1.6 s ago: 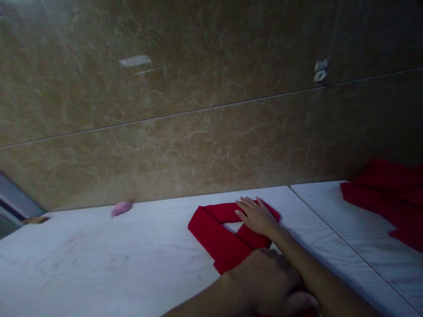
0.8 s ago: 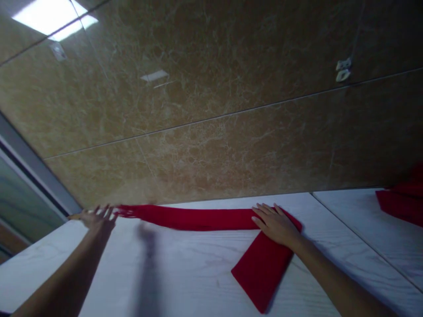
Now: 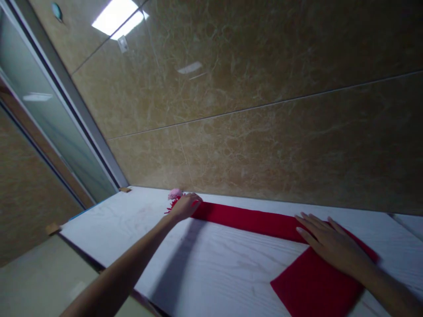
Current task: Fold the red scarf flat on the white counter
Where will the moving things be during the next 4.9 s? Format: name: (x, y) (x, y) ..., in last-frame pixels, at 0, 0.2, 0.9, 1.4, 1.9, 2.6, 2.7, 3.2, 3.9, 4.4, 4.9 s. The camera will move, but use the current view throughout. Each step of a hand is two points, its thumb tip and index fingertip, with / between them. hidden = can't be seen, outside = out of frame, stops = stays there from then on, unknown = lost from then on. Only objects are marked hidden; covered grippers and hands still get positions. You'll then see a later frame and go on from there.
red fringed scarf: (271, 225) (266, 224) (263, 223) (262, 222) stops
left hand: (198, 203)/(203, 204) (178, 206)/(183, 207) (181, 210)/(188, 209) (184, 207)/(189, 207) (182, 205)/(187, 202) (182, 209)/(184, 209) (182, 209)/(184, 210) (180, 209)/(183, 209) (181, 210)/(184, 209) (182, 207)/(184, 208) (181, 200)/(184, 199)

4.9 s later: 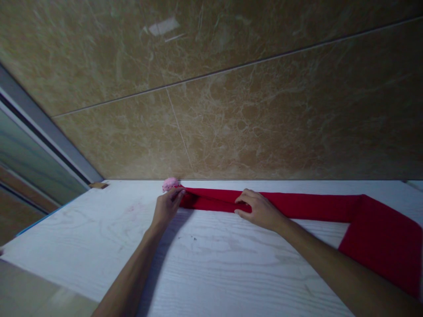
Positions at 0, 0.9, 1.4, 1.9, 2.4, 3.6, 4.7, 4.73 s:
red fringed scarf: (291, 205) (288, 206) (288, 207) (287, 207) (277, 206) (280, 207) (273, 204) (273, 204)
left hand: (183, 193)/(186, 191) (185, 203)/(185, 204) (183, 205)/(183, 207) (181, 205)/(182, 207) (206, 191)/(209, 188) (207, 201)/(208, 191) unknown
right hand: (238, 210)/(235, 206) (242, 207)/(234, 202) (241, 211)/(234, 210) (236, 217)/(238, 218) (279, 193)/(271, 183) (265, 212)/(259, 195) outside/(403, 144) outside/(418, 139)

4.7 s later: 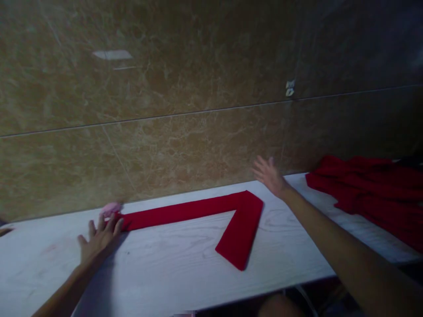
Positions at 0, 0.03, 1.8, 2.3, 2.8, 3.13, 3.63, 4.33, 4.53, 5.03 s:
red fringed scarf: (205, 207) (205, 207) (206, 209) (213, 207) (214, 211) (222, 209) (220, 210) (218, 211) stops
right hand: (267, 162)/(249, 160) (275, 157)/(252, 158) unknown

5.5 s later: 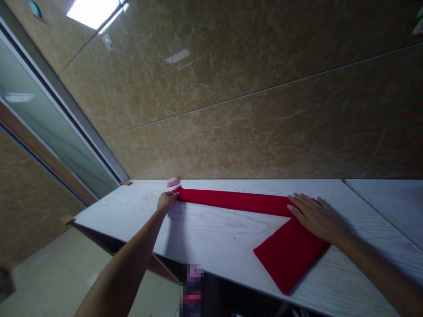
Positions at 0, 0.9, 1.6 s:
left hand: (179, 194)/(177, 199) (185, 192)/(189, 189) (186, 189)/(187, 190)

